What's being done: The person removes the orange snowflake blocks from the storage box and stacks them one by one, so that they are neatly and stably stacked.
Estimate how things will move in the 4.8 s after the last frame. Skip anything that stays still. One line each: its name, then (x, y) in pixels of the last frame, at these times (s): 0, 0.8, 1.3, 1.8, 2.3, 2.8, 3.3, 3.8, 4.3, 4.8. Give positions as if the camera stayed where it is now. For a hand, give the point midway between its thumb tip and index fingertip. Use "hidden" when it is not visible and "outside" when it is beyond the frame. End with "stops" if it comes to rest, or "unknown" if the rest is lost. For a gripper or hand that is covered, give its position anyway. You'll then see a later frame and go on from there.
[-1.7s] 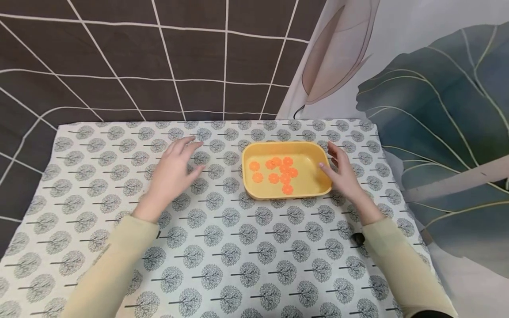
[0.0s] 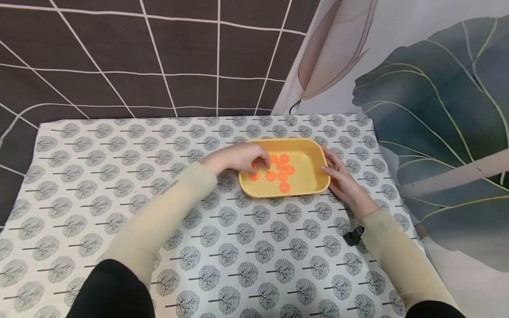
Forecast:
orange snowflake block: (254, 177) (254, 177) (254, 177) (257, 175) (258, 173) (259, 165) (238, 153) (220, 165) (214, 174) (214, 175)
left hand: (264, 172) (260, 175) (258, 175) (259, 176) (259, 175) (264, 161) (240, 148) (221, 160) (216, 169) (215, 170)

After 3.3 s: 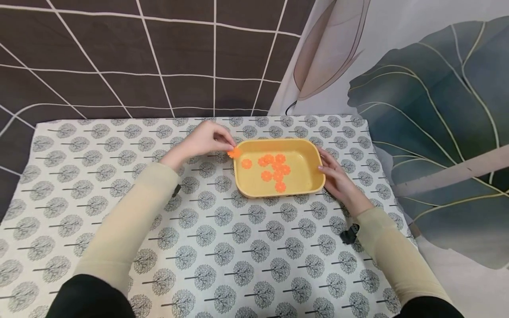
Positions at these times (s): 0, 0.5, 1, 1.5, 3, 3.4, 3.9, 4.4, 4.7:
orange snowflake block: (235, 153) (216, 164) (211, 174) stops
left hand: (236, 148) (218, 159) (212, 169) (212, 170) (257, 159) (256, 163) (253, 167) stops

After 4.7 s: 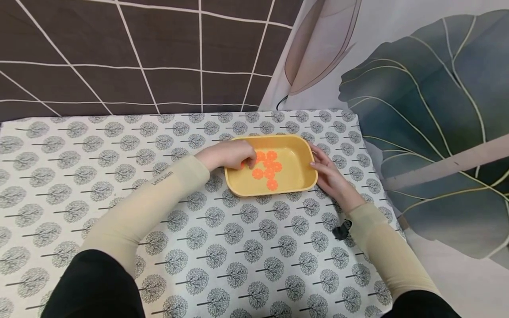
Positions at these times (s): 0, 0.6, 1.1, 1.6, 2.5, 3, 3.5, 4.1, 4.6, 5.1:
orange snowflake block: (243, 163) (242, 166) (248, 164) (247, 164) (245, 156) (223, 151) (202, 166) (199, 174) stops
left hand: (246, 166) (247, 167) (247, 170) (245, 169) (250, 153) (224, 146) (204, 160) (201, 169) stops

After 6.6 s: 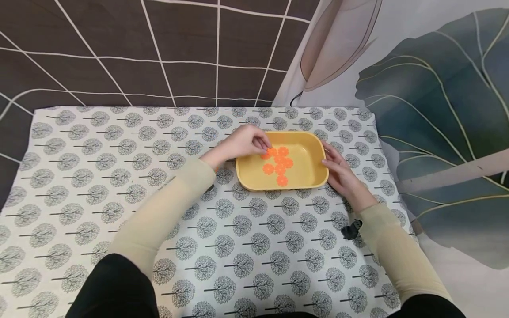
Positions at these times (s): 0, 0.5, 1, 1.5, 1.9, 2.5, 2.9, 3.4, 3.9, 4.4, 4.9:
orange snowflake block: (268, 169) (268, 169) (268, 169) (271, 168) (268, 171) (264, 155) (247, 149) (224, 152) (213, 162) (211, 165) (212, 166)
left hand: (271, 150) (277, 160) (276, 170) (275, 170) (276, 168) (270, 150) (250, 143) (226, 146) (215, 156) (214, 160) (213, 161)

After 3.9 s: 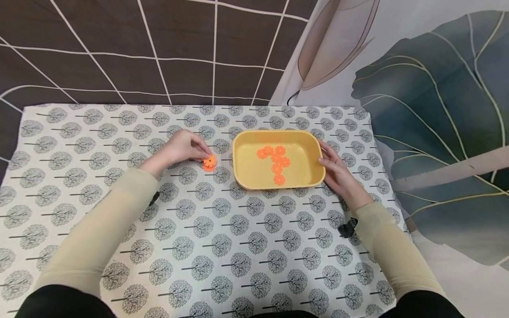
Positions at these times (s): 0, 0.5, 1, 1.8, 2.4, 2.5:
left hand: (212, 155) (211, 159) (210, 160) (212, 149) (236, 139) (239, 138)

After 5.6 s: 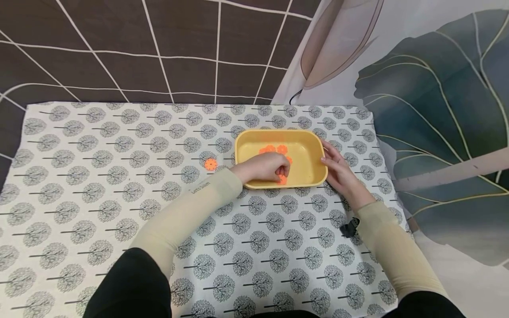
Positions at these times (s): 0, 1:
orange snowflake block: (282, 179) (268, 150)
left hand: (287, 181) (269, 146)

